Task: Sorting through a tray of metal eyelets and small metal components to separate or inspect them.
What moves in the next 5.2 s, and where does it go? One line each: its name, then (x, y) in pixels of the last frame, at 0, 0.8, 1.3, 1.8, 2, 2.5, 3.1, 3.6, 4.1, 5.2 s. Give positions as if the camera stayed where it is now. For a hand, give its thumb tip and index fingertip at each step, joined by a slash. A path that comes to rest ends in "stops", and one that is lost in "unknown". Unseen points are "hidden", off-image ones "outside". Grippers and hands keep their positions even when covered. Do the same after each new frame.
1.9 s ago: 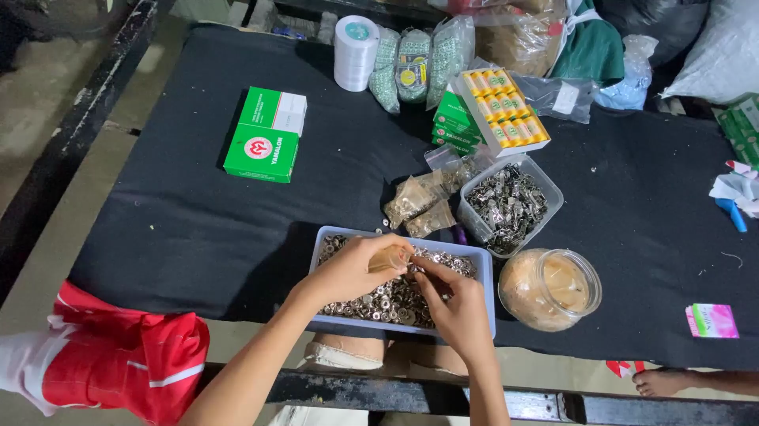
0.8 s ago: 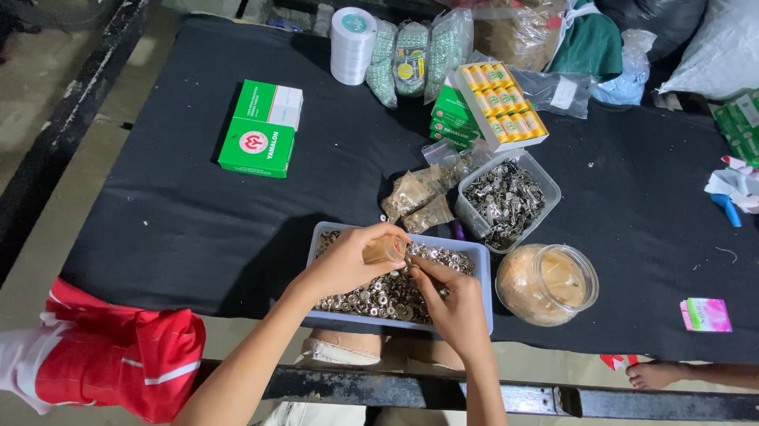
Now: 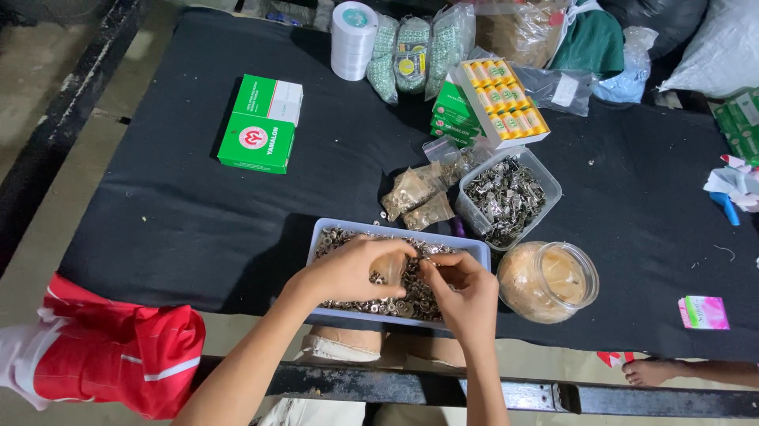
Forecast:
left hand: (401, 294)/(416, 260) (400, 284)/(406, 262) (400, 269)/(395, 259) (404, 277)/(403, 268) (398, 276)/(405, 266) (407, 280)/(414, 252) (386, 283)/(413, 251) (413, 278)/(419, 247) (401, 284)/(411, 255) (411, 270)/(408, 248)
right hand: (422, 267)/(428, 260) (465, 253)/(460, 251) (415, 288)/(413, 276) (409, 277)/(406, 272) (412, 274)/(408, 272) (419, 268)/(411, 273) (383, 284)/(388, 275) (424, 271)/(422, 274) (444, 265)/(422, 241) (420, 274)/(409, 253)

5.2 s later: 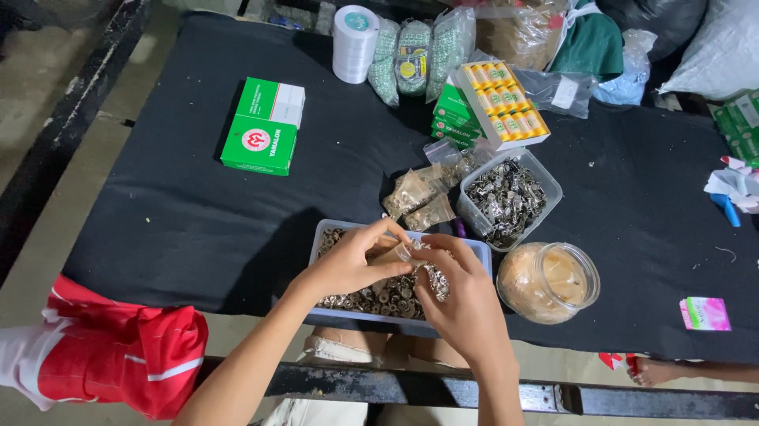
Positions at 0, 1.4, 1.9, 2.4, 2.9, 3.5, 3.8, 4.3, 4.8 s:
small brownish plastic zip bag: (393, 254) (404, 244) (370, 205) (373, 206) (378, 214) (397, 251) stops
left hand: (412, 270)/(409, 249) (400, 264)/(408, 227) (367, 215)/(380, 191) (368, 214)/(384, 193) (380, 228)/(393, 206) (412, 269)/(413, 235) (413, 273)/(416, 238) (411, 273)/(414, 237) (414, 278)/(415, 241)
right hand: (421, 274)/(410, 253) (435, 252)/(426, 235) (405, 269)/(398, 257) (403, 267)/(386, 252) (391, 265)/(385, 259) (436, 256)/(435, 248) (436, 259)/(439, 248) stops

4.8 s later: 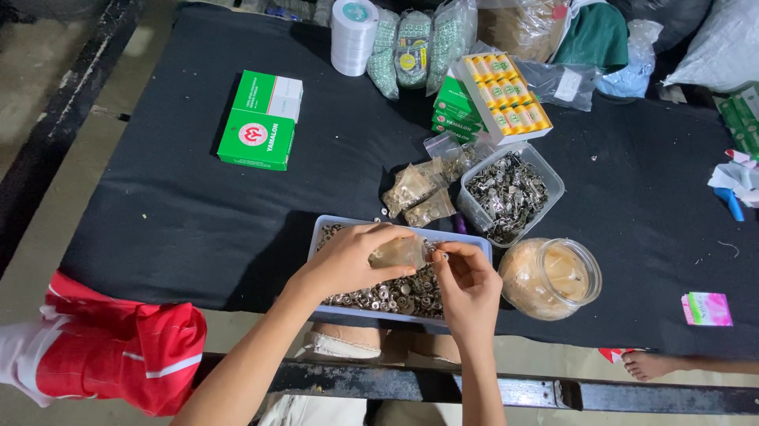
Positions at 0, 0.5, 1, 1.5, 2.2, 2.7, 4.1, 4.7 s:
small brownish plastic zip bag: (398, 252) (399, 253) (400, 251) (406, 253) (416, 244) (416, 244) (409, 251) (403, 249)
left hand: (415, 274)/(416, 236) (403, 279)/(411, 234) (404, 269)/(413, 237) (405, 259)/(415, 246) (403, 259)/(410, 237) (400, 251)/(412, 232) (402, 273)/(405, 248) (401, 265)/(396, 246)
right hand: (436, 257)/(442, 247) (430, 256)/(435, 247) (439, 255)/(441, 247) (431, 263)/(433, 250) (448, 250)/(456, 240) (425, 262)/(452, 228) (416, 270)/(437, 233) (414, 271)/(443, 231)

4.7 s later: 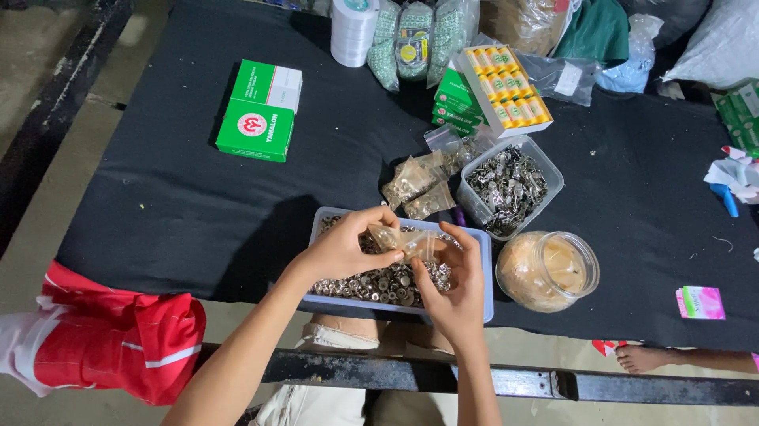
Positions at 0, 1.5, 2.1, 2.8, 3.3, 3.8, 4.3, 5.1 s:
small brownish plastic zip bag: (403, 241) (394, 247) (397, 246) (390, 226) (396, 236) (380, 210) (388, 226) (370, 211)
left hand: (401, 257)/(397, 238) (398, 257)/(407, 245) (405, 262)/(411, 241) (400, 230)/(409, 229) (391, 224)/(409, 228) (384, 212)/(394, 202) (397, 228)/(407, 212) (386, 216)/(391, 201)
right hand: (414, 263)/(443, 223) (412, 261)/(447, 219) (426, 253)/(450, 238) (437, 245)/(440, 234) (421, 235)/(417, 240) (416, 260)/(419, 245) (425, 261)/(421, 246) (428, 267)/(418, 256)

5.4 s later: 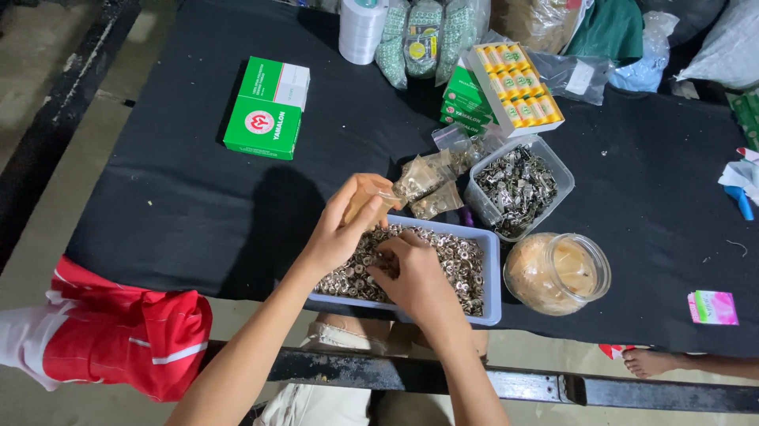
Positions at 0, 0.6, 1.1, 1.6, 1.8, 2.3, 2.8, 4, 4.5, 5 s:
small brownish plastic zip bag: (370, 204) (393, 241) (395, 242) (392, 238) (388, 233) (387, 226) (391, 245) (389, 264) (391, 265) (382, 259)
left hand: (381, 200)/(388, 192) (414, 273)/(428, 224) (410, 266)/(427, 225) (411, 260)/(422, 220) (404, 250)/(419, 212) (403, 232)/(418, 215) (398, 254)/(412, 240) (391, 285)/(409, 264) (396, 280)/(416, 265) (400, 288)/(408, 268)
right hand: (374, 268)/(377, 252) (415, 254)/(404, 250) (418, 252)/(404, 251) (423, 250)/(406, 246) (427, 252)/(416, 239) (461, 254)/(445, 257) (447, 268)/(441, 255) (415, 296)/(408, 289) (415, 289)/(409, 285) (461, 256)/(456, 255)

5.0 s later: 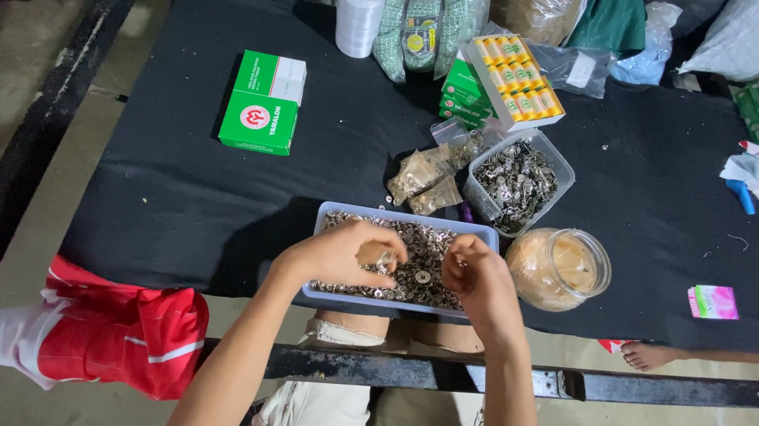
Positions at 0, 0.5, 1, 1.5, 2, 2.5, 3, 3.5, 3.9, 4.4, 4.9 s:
small brownish plastic zip bag: (377, 256) (374, 257) (379, 243) (381, 242) (379, 245) (379, 243) (379, 242) (377, 241) stops
left hand: (396, 285)/(404, 265) (375, 271)/(391, 267) (400, 258)/(406, 253) (400, 262)/(410, 244) (401, 260)/(413, 254) (400, 256)/(410, 250) (402, 262)/(408, 251) stops
right hand: (457, 252)/(452, 251) (434, 281)/(407, 283) (408, 292)/(403, 286) (407, 293)/(406, 284) (408, 289)/(407, 283) (401, 296)/(398, 291) (413, 274)/(406, 274) (465, 253)/(457, 252) (444, 243)/(429, 247) (402, 264)/(409, 244) (403, 264)/(411, 249)

